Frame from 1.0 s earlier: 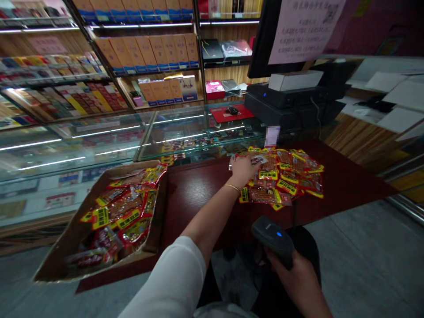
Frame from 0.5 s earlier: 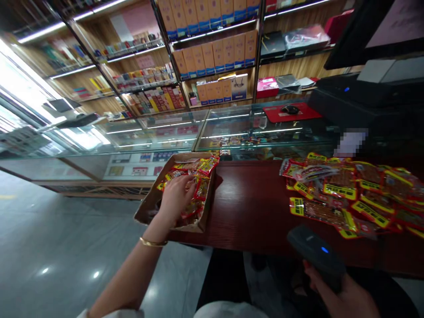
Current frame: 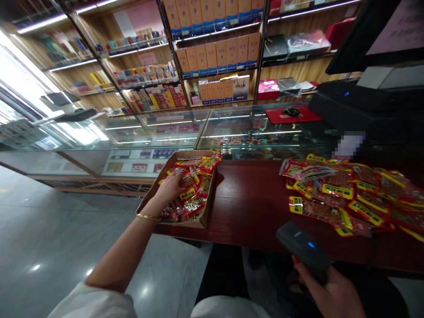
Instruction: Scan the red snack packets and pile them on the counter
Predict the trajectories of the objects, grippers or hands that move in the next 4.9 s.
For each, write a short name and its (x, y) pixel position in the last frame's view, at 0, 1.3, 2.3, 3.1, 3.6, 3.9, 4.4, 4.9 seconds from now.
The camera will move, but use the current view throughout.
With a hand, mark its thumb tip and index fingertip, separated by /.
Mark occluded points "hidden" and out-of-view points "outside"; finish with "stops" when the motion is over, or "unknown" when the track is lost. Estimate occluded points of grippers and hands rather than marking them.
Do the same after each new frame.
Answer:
black handheld barcode scanner: (303, 246) (306, 251) (348, 263) (314, 248) (308, 250) (311, 251) (316, 251) (312, 255)
red snack packet with yellow ends: (180, 183) (254, 219) (325, 170) hidden hidden hidden hidden hidden
red snack packet with yellow ends: hidden hidden hidden hidden (189, 162) (186, 165) (246, 202) (249, 192)
left hand: (186, 188)/(184, 180) (256, 222)/(263, 206) (331, 180)/(329, 168) (188, 177)/(189, 168) (182, 174)/(183, 160) (172, 182)/(173, 164) (249, 212)/(247, 201) (248, 201)/(249, 190)
right hand: (298, 262)/(298, 264) (303, 265)/(300, 258) (342, 275)/(334, 270) (308, 262)/(308, 263) (300, 264)/(299, 265) (303, 265)/(303, 265) (311, 266)/(309, 264) (307, 268)/(305, 264)

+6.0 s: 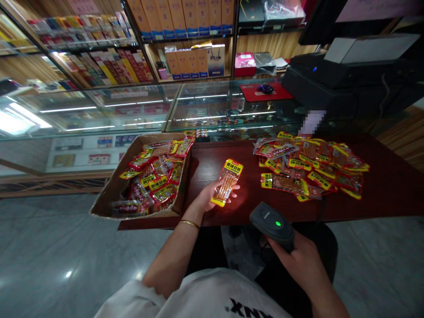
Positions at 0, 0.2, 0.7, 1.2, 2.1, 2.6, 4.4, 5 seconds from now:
black handheld barcode scanner: (272, 225) (273, 223) (295, 225) (287, 224) (274, 223) (279, 223) (293, 219) (265, 216)
red snack packet with yellow ends: (227, 183) (228, 181) (283, 143) hidden hidden hidden hidden hidden
small square red snack packet: hidden hidden hidden (173, 157) (184, 175) (227, 182) hidden hidden
left hand: (224, 179)/(234, 181) (224, 185)/(234, 183) (285, 146)/(287, 144) (179, 164)/(181, 155) (180, 180)/(184, 171) (221, 189)/(229, 185) unknown
right hand: (271, 237)/(269, 234) (272, 236)/(269, 234) (289, 236)/(286, 233) unknown

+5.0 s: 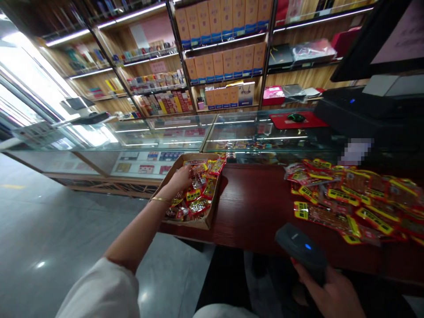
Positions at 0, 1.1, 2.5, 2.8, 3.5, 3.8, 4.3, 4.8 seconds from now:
black handheld barcode scanner: (301, 248) (315, 265) (329, 261) (342, 266) (311, 261) (316, 263) (311, 265) (304, 269)
red snack packet with yellow ends: (194, 170) (261, 217) (276, 188) (318, 165) hidden hidden hidden hidden
slim clear dark red snack packet: hidden hidden hidden hidden (196, 169) (198, 169) (261, 196) (261, 204)
left hand: (191, 179)/(193, 168) (260, 228)/(257, 207) (281, 193)/(267, 176) (329, 171)/(312, 157) (201, 176)/(194, 168) (201, 177)/(194, 160) (262, 200)/(261, 190) (260, 203)/(264, 198)
right hand: (297, 263)/(296, 260) (310, 278)/(306, 275) (325, 274)/(319, 273) (334, 276)/(329, 279) (304, 276)/(304, 276) (307, 279)/(309, 280) (305, 280)/(305, 283) (304, 285)/(299, 275)

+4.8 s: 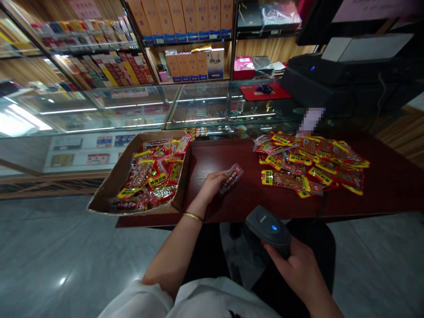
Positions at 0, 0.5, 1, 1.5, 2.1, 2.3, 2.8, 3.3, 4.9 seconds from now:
black handheld barcode scanner: (268, 229) (268, 226) (291, 226) (274, 220) (273, 223) (276, 225) (281, 227) (278, 219) (298, 224)
slim clear dark red snack packet: (231, 178) (227, 177) (255, 163) (290, 146) (290, 146) (290, 146) (290, 146) (290, 146) hidden
red snack packet with yellow ends: hidden hidden hidden hidden (131, 157) (196, 185) (217, 183) (224, 188) (287, 140)
right hand: (268, 243)/(264, 235) (271, 239)/(266, 228) (285, 237)/(281, 235) (270, 236)/(268, 231) (268, 239)/(266, 236) (270, 239)/(270, 237) (276, 241)/(275, 237) (275, 231)/(273, 225) (294, 234)/(291, 231)

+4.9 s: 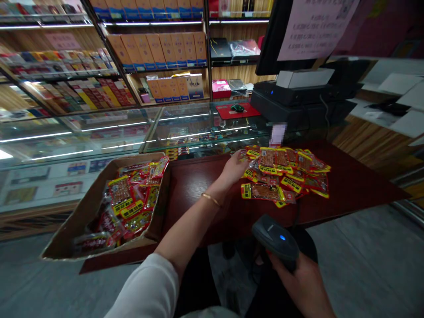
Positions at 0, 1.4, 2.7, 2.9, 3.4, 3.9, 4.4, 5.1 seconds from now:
black handheld barcode scanner: (276, 238) (258, 241) (263, 239) (262, 238) (261, 237) (260, 234) (261, 234) (302, 233)
red snack packet with yellow ends: (119, 193) (107, 188) (222, 203) (221, 202) (211, 196) (214, 199) (208, 195) (273, 202)
left hand: (251, 163)/(250, 153) (98, 185)/(115, 175) (218, 218)/(217, 204) (214, 215)/(217, 204) (207, 211)/(209, 190) (207, 210)/(209, 187) (210, 207)/(207, 186) (270, 215)/(283, 202)
right hand: (272, 251)/(270, 247) (253, 258)/(254, 255) (258, 253)/(257, 246) (257, 253)/(257, 246) (257, 251)/(256, 245) (254, 250)/(254, 245) (259, 249)/(258, 243) (295, 244)/(293, 249)

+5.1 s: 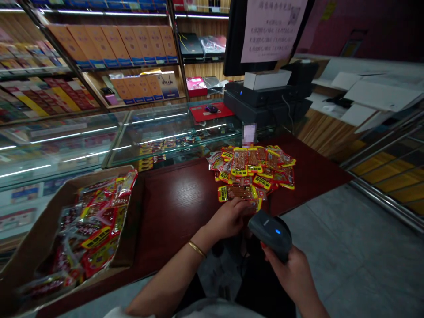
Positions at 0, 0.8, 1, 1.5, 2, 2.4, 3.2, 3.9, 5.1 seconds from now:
black handheld barcode scanner: (270, 232) (233, 227) (230, 229) (234, 230) (231, 233) (214, 243) (213, 243) (246, 237) (226, 238)
slim clear dark red snack packet: hidden hidden (75, 235) (38, 235) (172, 220) (171, 221) (171, 215) (209, 189) (208, 196)
red snack packet with yellow label: hidden hidden hidden hidden (94, 240) (94, 240) (94, 240) (94, 240) (73, 235)
left hand: (244, 218)/(255, 204) (86, 238)/(90, 225) (81, 238)/(75, 229) (50, 238)/(45, 236) (159, 224)/(162, 217) (159, 221)/(167, 215) (158, 219)/(163, 215) (208, 194)/(205, 185) (66, 239)/(70, 241)
right hand: (264, 245)/(265, 249) (226, 248)/(229, 247) (223, 250)/(226, 248) (226, 252)/(229, 251) (224, 251)/(226, 249) (213, 260)/(213, 253) (209, 260)/(209, 256) (240, 255)/(241, 253) (221, 260)/(225, 257)

